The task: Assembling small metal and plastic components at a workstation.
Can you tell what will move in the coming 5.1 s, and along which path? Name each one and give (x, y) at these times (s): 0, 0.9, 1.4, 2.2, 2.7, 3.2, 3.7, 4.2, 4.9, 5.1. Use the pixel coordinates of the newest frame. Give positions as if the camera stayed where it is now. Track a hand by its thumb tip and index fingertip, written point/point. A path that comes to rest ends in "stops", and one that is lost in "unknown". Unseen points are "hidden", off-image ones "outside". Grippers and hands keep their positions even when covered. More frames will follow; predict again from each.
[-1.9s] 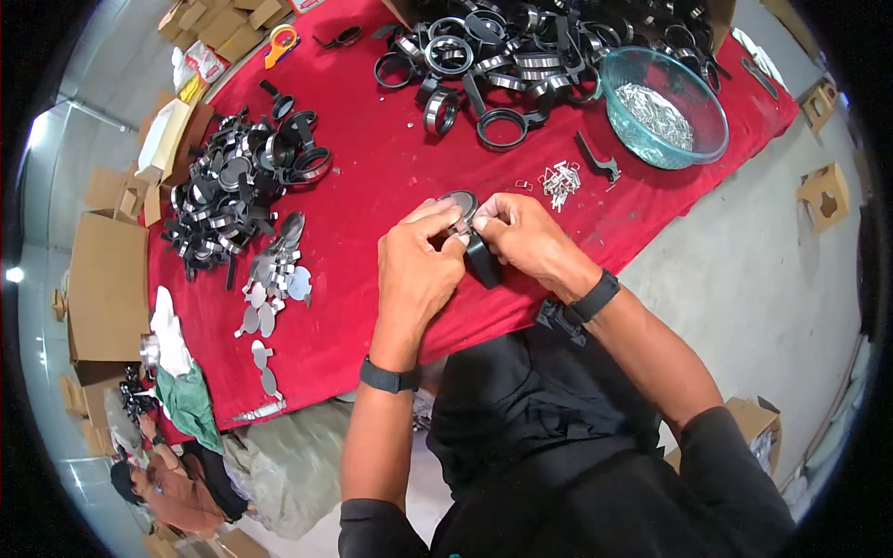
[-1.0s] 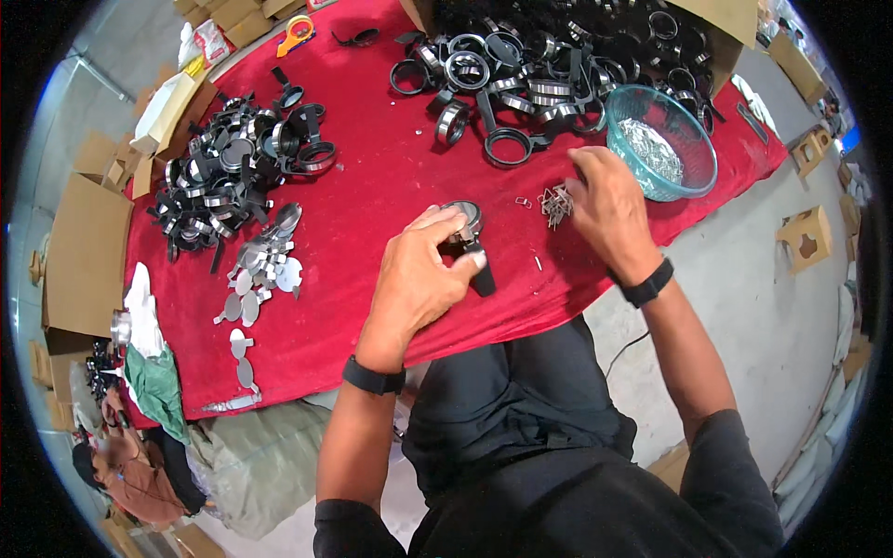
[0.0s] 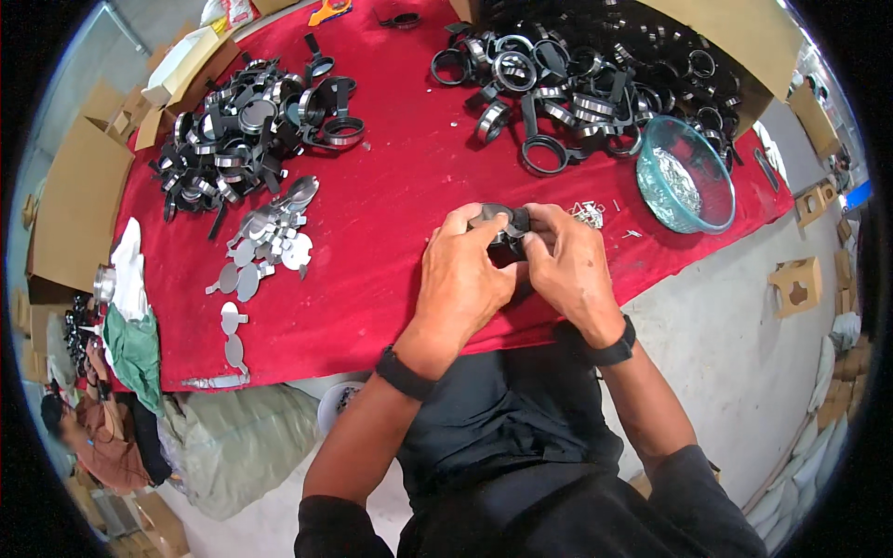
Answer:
black handled ring with metal lid: (497, 226) (490, 224) (486, 225) (492, 221) (490, 220) (495, 214) (497, 225) (483, 236) (484, 242) (494, 227)
black plastic handle piece: (522, 219) (519, 232) (534, 228) (524, 223) (537, 221) (550, 218) (561, 216) (580, 236) stops
left hand: (514, 257)/(498, 214) (504, 252)/(489, 210) (485, 245)/(480, 217) (490, 237)/(485, 215) (491, 233)/(487, 211) (499, 237)/(500, 212) (497, 248)/(491, 214) (457, 229)/(456, 209) (492, 236)/(473, 205) (471, 216)/(458, 189)
right hand: (528, 238)/(529, 211) (522, 250)/(526, 228) (546, 236)/(535, 213) (529, 234)/(521, 213) (511, 258)/(516, 243) (505, 257)/(516, 237) (560, 223)/(556, 204) (495, 268)/(506, 258) (501, 303)/(514, 278) (505, 276)/(512, 258)

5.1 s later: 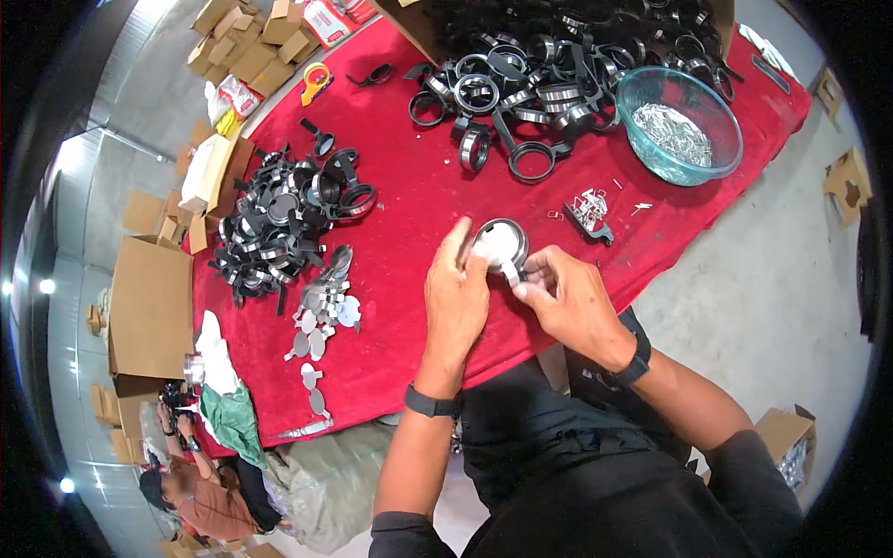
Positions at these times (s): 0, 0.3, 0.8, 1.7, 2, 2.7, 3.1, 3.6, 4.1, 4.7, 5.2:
black handled ring with metal lid: (501, 247) (501, 245) (499, 245) (501, 243) (504, 246) (507, 243) (503, 236) (503, 233) (499, 240) (507, 243) (341, 177)
black plastic handle piece: (586, 227) (586, 227) (586, 227) (586, 227) (573, 212) (534, 236) (530, 237) (524, 236) (545, 244) (584, 208) (596, 194)
left hand: (476, 244)/(463, 221) (494, 270)/(498, 238) (492, 268)/(494, 240) (496, 265)/(498, 238) (512, 286)/(501, 238) (531, 274)/(507, 232) (524, 257)/(501, 228) (520, 251)/(500, 227) (530, 280)/(495, 236) (542, 260)/(486, 227) (350, 188)/(342, 178)
right hand: (521, 289)/(526, 269) (514, 265)/(524, 261) (507, 252)/(512, 260) (529, 280)/(514, 262) (576, 221)/(583, 204) (539, 247)/(533, 233) (525, 251)/(533, 234) (517, 247)/(530, 234) (550, 253)/(558, 247) (589, 213)/(584, 203) (600, 195)/(595, 194)

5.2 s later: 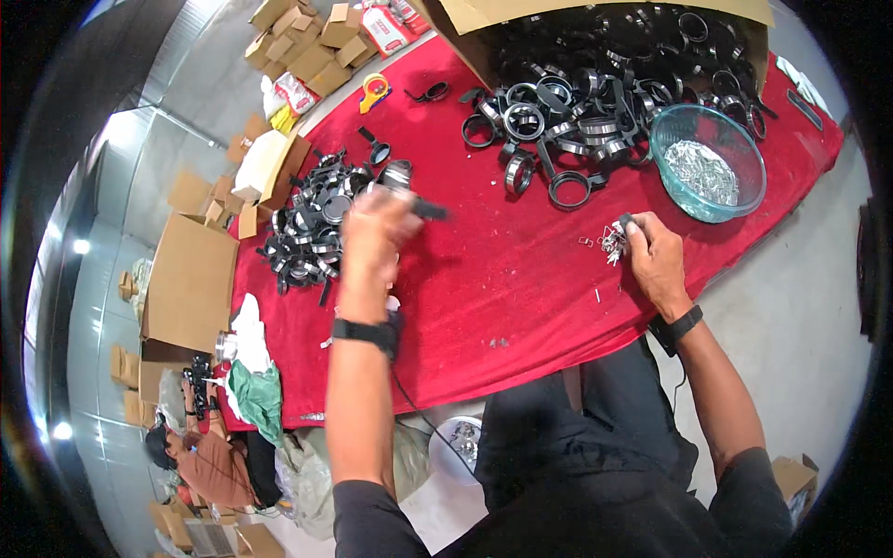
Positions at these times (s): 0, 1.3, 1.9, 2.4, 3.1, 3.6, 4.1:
black plastic handle piece: (628, 223) (648, 222) stops
black handled ring with steel band: (519, 173) (500, 289) (527, 252) stops
round metal lid with tab: hidden hidden hidden hidden (515, 304) (543, 231) (537, 241)
left hand: (406, 195)/(398, 185) (475, 280)/(495, 277) (398, 321)/(385, 295) (384, 325)/(369, 315) (511, 293)/(510, 262) (495, 241)/(481, 212) (548, 261)/(528, 232)
right hand: (632, 225)/(628, 223) (567, 294)/(568, 255) (547, 298)/(561, 289) (550, 298)/(564, 287) (545, 291)/(540, 273) (567, 238)/(570, 221) (557, 251)/(556, 241)

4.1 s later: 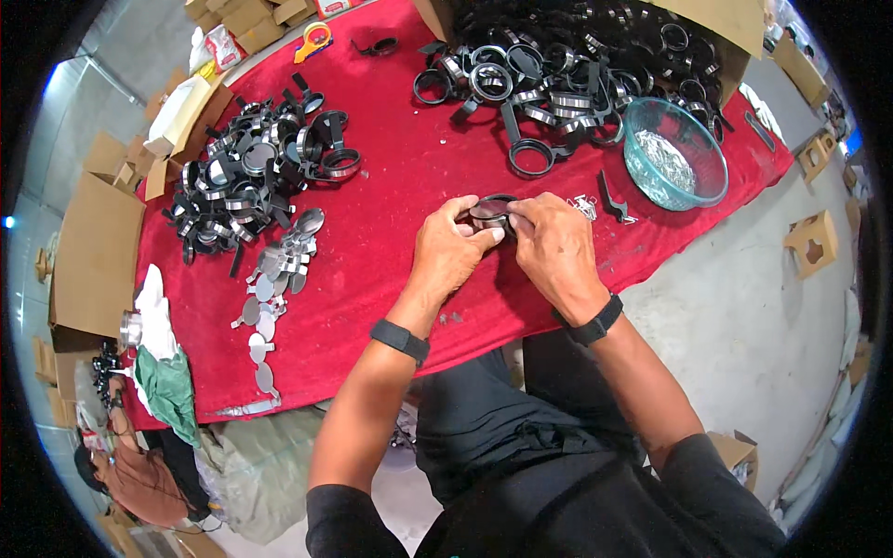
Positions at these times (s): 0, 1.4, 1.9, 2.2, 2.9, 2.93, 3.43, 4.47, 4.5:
round metal lid with tab: (490, 209) (502, 211) (498, 220) (480, 229) (493, 226) (492, 226) (492, 224) (491, 216) (490, 215)
small wire spring: (545, 213) (545, 213) (545, 213) (545, 213) (545, 213) (545, 213) (541, 213) (504, 231) (504, 231)
left hand: (499, 232)/(474, 200) (510, 231)/(485, 195) (500, 237)/(489, 207) (474, 257)/(460, 219) (507, 280)/(493, 222) (507, 279)/(492, 222) (506, 278)/(489, 223) (491, 249)/(489, 218) (489, 245)/(489, 218)
right hand: (516, 221)/(515, 210) (536, 224)/(533, 216) (513, 204)/(527, 216) (488, 223)/(500, 228) (566, 209)/(559, 201) (564, 210)/(558, 201) (554, 204)/(552, 199) (516, 238)/(514, 230) (517, 237)/(514, 230)

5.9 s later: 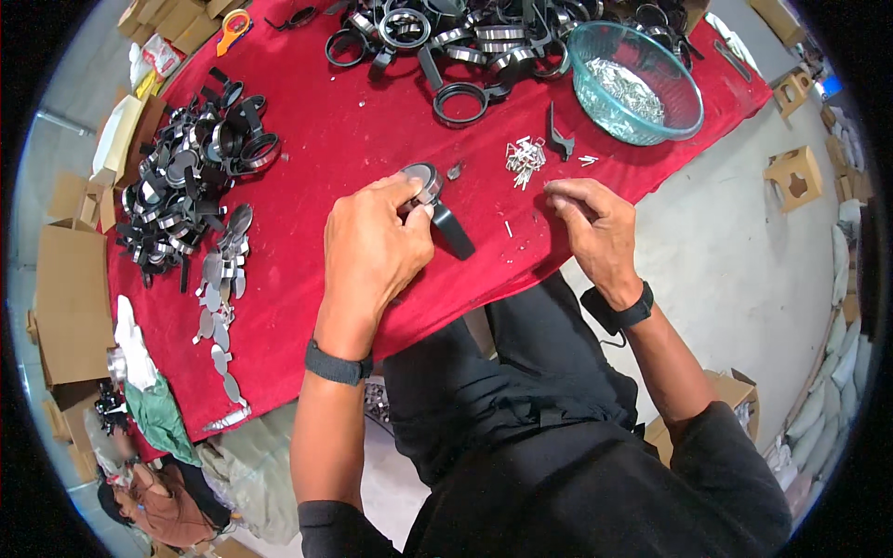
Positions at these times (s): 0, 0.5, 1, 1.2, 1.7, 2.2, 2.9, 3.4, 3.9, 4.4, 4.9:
black plastic handle piece: (558, 134) (558, 134) (558, 134) (558, 134) (558, 134) (558, 134) (558, 134) (551, 127) (489, 151) (458, 172) (452, 181)
small metal hinge pin: (508, 229) (508, 226) (499, 213) (452, 191) (437, 192) (433, 195) hidden hidden hidden hidden hidden
left hand: (417, 209)/(415, 184) (420, 210)/(419, 186) (417, 207)/(415, 180) (415, 206)/(417, 186) (410, 208)/(412, 183) (409, 210)/(408, 182) (411, 207)/(409, 181) (434, 214)/(412, 181) (464, 225)/(428, 175) (459, 212)/(427, 170) (449, 206)/(432, 175)
right hand: (557, 203)/(549, 188) (520, 226)/(518, 213) (505, 218)/(506, 211) (456, 182)/(453, 190) (438, 184)/(438, 194) (438, 191)/(438, 200) (444, 205)/(437, 195) (541, 135)/(552, 117) (501, 169)/(494, 149) (469, 199)/(467, 180) (456, 196)/(466, 182)

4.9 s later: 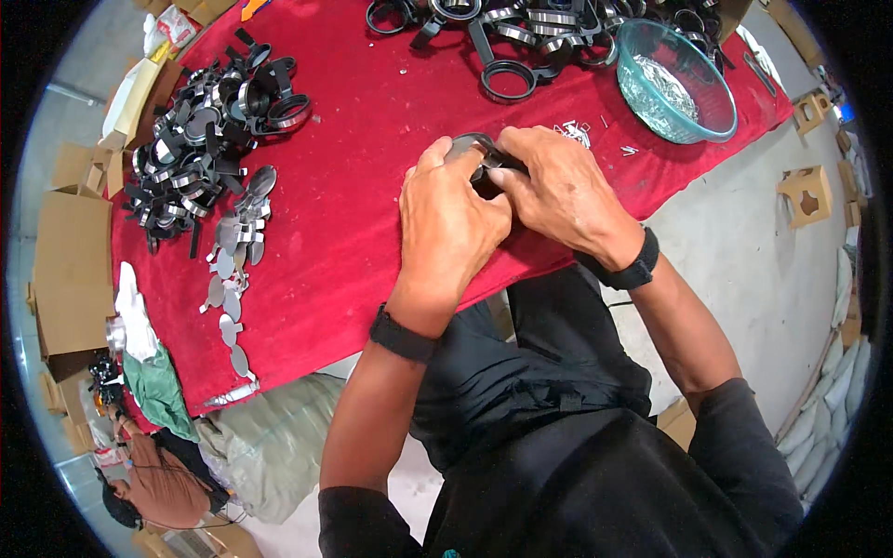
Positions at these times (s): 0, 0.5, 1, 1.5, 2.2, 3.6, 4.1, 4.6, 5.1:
black plastic handle piece: (500, 155) (560, 149) (603, 118) (605, 115) (615, 114) (617, 139) stops
black handled ring with steel band: (473, 158) (453, 169) (414, 190) (136, 139) hidden hidden hidden hidden hidden
black handled ring with steel band: (508, 81) (508, 81) (508, 81) (508, 81) (507, 80) (493, 144) (492, 140) (492, 140) (497, 148)
round metal lid with tab: (467, 148) (452, 159) (420, 190) (137, 135) hidden hidden hidden hidden hidden
round metal lid with tab: (215, 293) (215, 293) (215, 293) (215, 293) (215, 293) (221, 286) (222, 290) (460, 197) (500, 132)
left hand: (495, 180)/(477, 148) (476, 214)/(434, 144) (366, 282)/(405, 161) (161, 115)/(180, 119) (502, 90)/(482, 87) (232, 288)/(216, 289) (231, 287)/(233, 281) (447, 184)/(450, 188) (485, 164)/(480, 143)
right hand: (504, 170)/(515, 157) (569, 164)/(556, 154) (609, 129)/(604, 118) (607, 131)/(604, 119) (606, 136)/(614, 101) (526, 191)/(536, 172) (522, 191)/(540, 160) (494, 230)/(497, 206) (530, 151)/(527, 133)

